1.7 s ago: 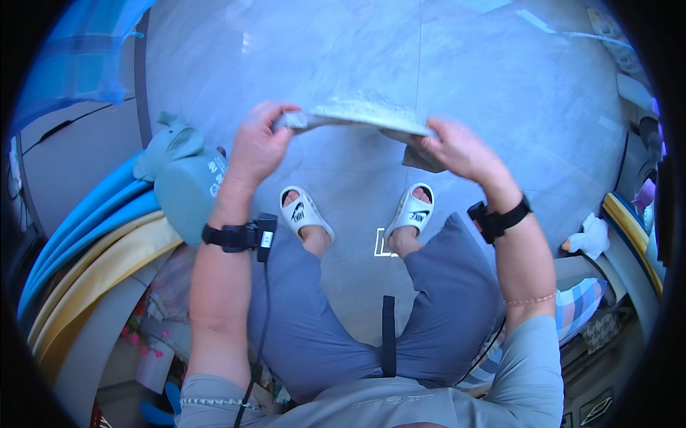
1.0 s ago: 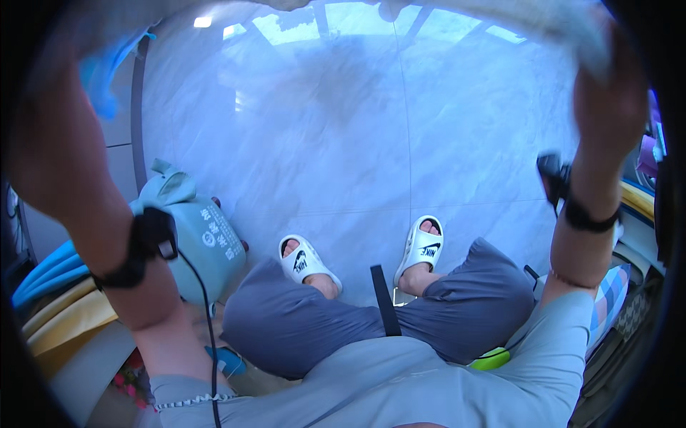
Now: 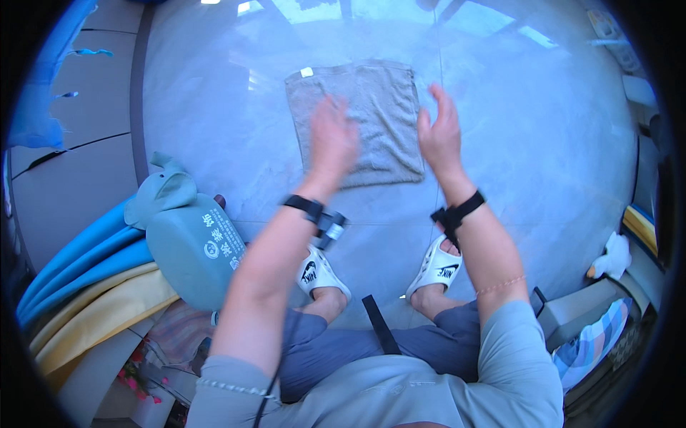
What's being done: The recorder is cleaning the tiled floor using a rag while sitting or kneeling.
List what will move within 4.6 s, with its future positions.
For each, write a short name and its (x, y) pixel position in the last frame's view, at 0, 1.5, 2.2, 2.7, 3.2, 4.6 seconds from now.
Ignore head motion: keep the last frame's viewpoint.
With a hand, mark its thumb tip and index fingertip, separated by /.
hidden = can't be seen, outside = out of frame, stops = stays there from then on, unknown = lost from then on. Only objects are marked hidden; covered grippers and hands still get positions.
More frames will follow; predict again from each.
gray cleaning rag: (359, 123) (400, 77) (186, 114) (374, 7) (345, 80) (360, 154)
left hand: (350, 122)/(335, 95) (414, 106)/(422, 83) (188, 93)/(172, 104) (409, 24)/(408, 4) (339, 96)/(330, 72) (379, 160)/(365, 137)
right hand: (419, 109)/(428, 88) (431, 112)/(446, 91) (432, 111)/(445, 89) (427, 119)/(440, 97) (430, 119)/(441, 97) (388, 162)/(397, 136)

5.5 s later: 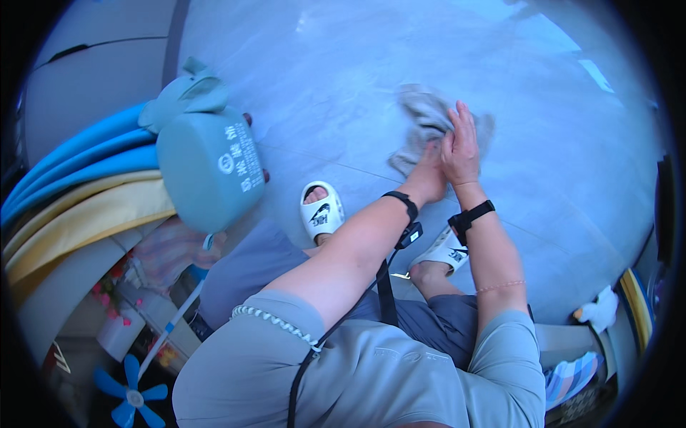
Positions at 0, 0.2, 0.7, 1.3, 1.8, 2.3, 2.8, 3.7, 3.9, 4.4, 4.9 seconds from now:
gray cleaning rag: (434, 128) (487, 153) (448, 117) (541, 15) (540, 254) (574, 66) outside (552, 166) (481, 45) (332, 88) (247, 38)
left hand: (443, 170)/(448, 139) (473, 180)/(490, 168) (372, 90)/(359, 66) (427, 78)/(417, 52) (429, 84)/(418, 56) (420, 83)/(408, 55) (423, 85)/(410, 59) (432, 77)/(424, 52) (407, 91)/(400, 69) (343, 97)/(321, 89) (239, 26)/(221, 37)
right hand: (453, 134)/(453, 110) (485, 172)/(484, 146) (411, 129)/(412, 102) (538, 11)/(549, 5) (552, 239)/(550, 254) (555, 41)/(570, 47) outside (548, 143)/(561, 148) (447, 48)/(463, 32) (418, 100)/(418, 78) (471, 104)/(494, 92)

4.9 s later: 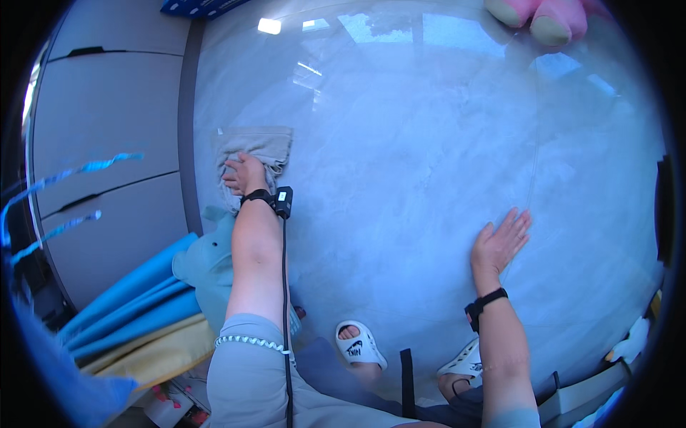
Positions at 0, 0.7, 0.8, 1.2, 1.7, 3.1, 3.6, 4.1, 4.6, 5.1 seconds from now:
gray cleaning rag: (255, 160) (327, 46) (392, 47) (241, 104) (231, 62) (272, 228) (280, 136) (458, 253) (474, 298) (430, 265)
left hand: (244, 150)/(229, 160) (337, 42)/(330, 17) (403, 71)/(408, 41) (248, 102)/(240, 97) (273, 56)/(264, 53) (275, 216)/(265, 218) (271, 133)/(261, 120) (447, 276)/(459, 254) (453, 282)/(464, 275) (409, 271)/(413, 247)
right hand: (494, 225)/(519, 208) (499, 231)/(525, 214) (497, 230)/(523, 213) (492, 226)/(517, 205) (490, 228)/(518, 207) (501, 218)/(526, 203) (469, 233)/(501, 213) (477, 275)/(481, 243) (536, 295)/(536, 276) (516, 308)/(527, 293)

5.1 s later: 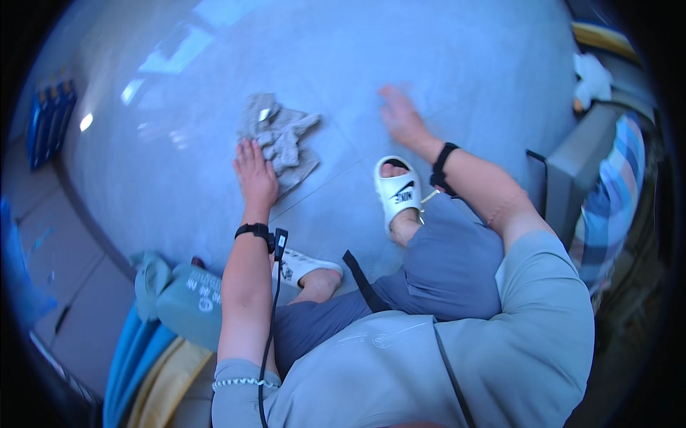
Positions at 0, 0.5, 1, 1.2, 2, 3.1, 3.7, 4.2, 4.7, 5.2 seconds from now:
gray cleaning rag: (277, 141) (354, 70) (300, 135) (281, 171) (524, 147) (518, 147) (520, 45) outside outside (562, 102)
left hand: (266, 158)/(250, 139) (358, 93)/(354, 67) (303, 157)/(289, 140) (286, 165)/(268, 158) (389, 140)/(379, 108) outside (436, 2)/outside outside (447, 12)/outside outside
right hand: (383, 109)/(380, 91) (379, 157)/(372, 147) (373, 158)/(360, 148) (321, 164)/(299, 157) (501, 142)/(514, 138) (503, 143)/(513, 142) (505, 43)/(506, 36) outside outside (559, 85)/(564, 95)

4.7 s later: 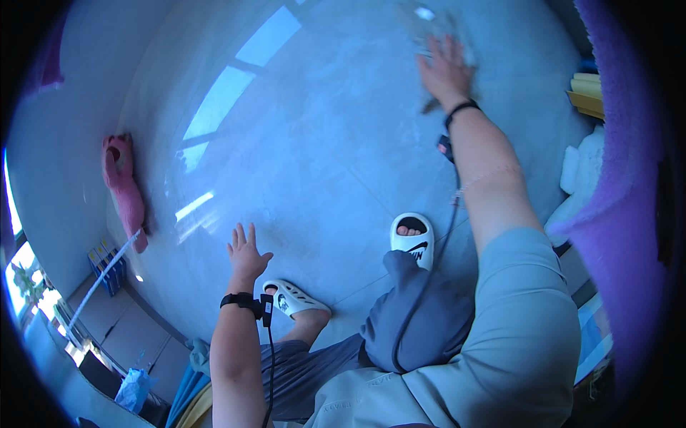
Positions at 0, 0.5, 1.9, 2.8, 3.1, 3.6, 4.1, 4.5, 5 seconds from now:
gray cleaning rag: (439, 53) (540, 210) (543, 161) (244, 161) (279, 197) (520, 221) (336, 137) (362, 40) (516, 215)
left hand: (270, 254)/(248, 221) (300, 195)/(255, 167) (305, 196)/(258, 167) (281, 207)/(246, 189) (308, 282)/(285, 267) (319, 250)/(296, 229) (293, 207)/(245, 210) (293, 207)/(244, 209) (294, 210)/(243, 205)
right hand: (423, 60)/(435, 40) (540, 184)/(551, 193) (531, 150)/(545, 147) (254, 181)/(241, 169) (284, 204)/(266, 195) (519, 196)/(535, 201) (331, 176)/(317, 154) (358, 54)/(351, 33) (522, 186)/(535, 195)

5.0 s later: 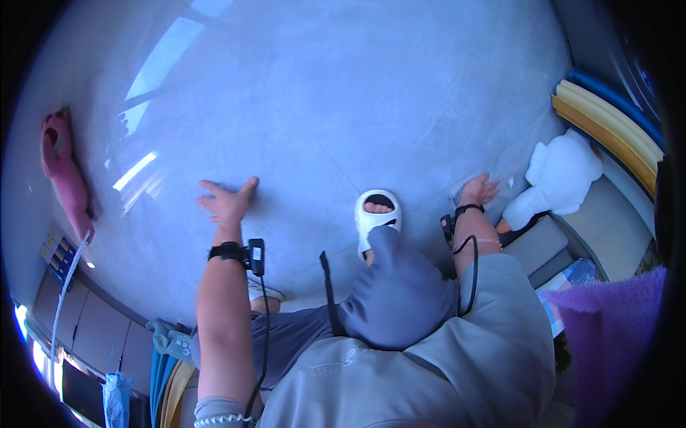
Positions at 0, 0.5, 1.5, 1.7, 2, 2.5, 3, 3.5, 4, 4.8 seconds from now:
gray cleaning rag: (480, 190) (422, 85) (222, 208) (289, 159) (429, 181) (451, 220) (233, 165) (225, 203) (326, 114) (403, 190)
left hand: (256, 179)/(199, 176) (216, 173)/(165, 166) (203, 246)/(197, 226) (209, 241)/(210, 222) (211, 232)/(212, 214) (266, 255)/(269, 240) (241, 240)/(225, 226) (222, 191)/(193, 190) (341, 114)/(329, 82) (389, 205)/(409, 201)
right hand: (490, 164)/(501, 174) (368, 73)/(392, 59) (229, 225)/(217, 208) (274, 176)/(275, 147) (403, 177)/(433, 163) (444, 195)/(458, 199) (231, 196)/(219, 178) (413, 186)/(435, 185) (417, 201)/(440, 206) (419, 203)/(444, 205)

